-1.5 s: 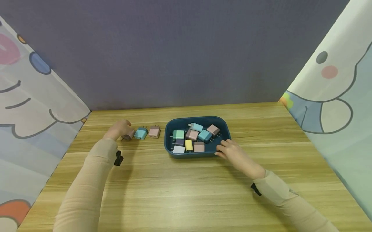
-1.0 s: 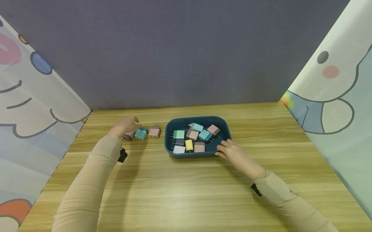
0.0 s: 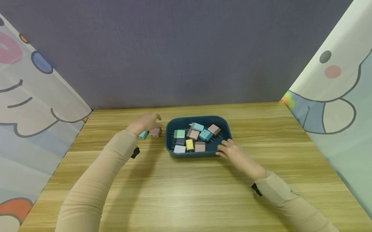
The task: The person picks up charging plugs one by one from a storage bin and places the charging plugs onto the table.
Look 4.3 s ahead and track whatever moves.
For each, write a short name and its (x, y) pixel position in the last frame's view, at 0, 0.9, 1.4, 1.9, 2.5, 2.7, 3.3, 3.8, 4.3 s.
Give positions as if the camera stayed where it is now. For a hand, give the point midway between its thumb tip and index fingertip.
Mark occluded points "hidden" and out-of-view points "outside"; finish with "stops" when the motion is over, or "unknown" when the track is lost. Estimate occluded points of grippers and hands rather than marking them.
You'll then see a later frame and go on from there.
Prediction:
left hand: (159, 123) (176, 130) (181, 134) (183, 136) stops

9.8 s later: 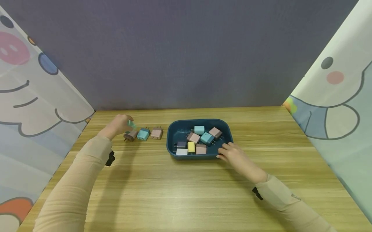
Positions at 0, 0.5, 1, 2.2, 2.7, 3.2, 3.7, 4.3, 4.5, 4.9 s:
mint green charging plug: (131, 125) (125, 126) (121, 130) (119, 135) stops
left hand: (128, 125) (122, 126) (117, 128) (115, 133) (116, 134) (116, 134) (116, 131) (121, 126) (125, 126) (133, 125)

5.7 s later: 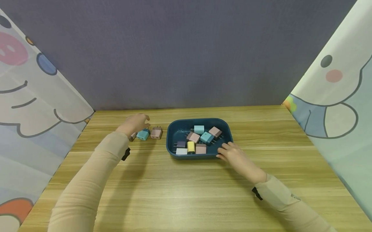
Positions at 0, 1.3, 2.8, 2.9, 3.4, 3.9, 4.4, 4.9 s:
left hand: (147, 123) (172, 118) (201, 126) (202, 127) (203, 129) (203, 130) stops

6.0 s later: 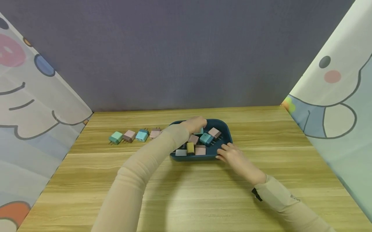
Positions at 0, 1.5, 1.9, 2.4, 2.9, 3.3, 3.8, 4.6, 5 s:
light blue charging plug: (200, 131) (198, 131) (194, 133) (189, 133) (183, 132) (179, 131) (173, 132) (162, 134) (158, 136)
left hand: (202, 130) (200, 132) (197, 133) (192, 132) (186, 131) (181, 129) (174, 130) (161, 131) (157, 133)

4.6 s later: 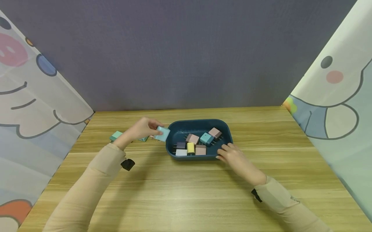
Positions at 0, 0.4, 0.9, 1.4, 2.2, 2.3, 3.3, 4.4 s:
light blue charging plug: (162, 134) (158, 136) (157, 140) (157, 143) (158, 146) (158, 146) stops
left hand: (162, 131) (157, 133) (156, 138) (156, 141) (156, 144) (156, 144) (155, 145) (151, 146)

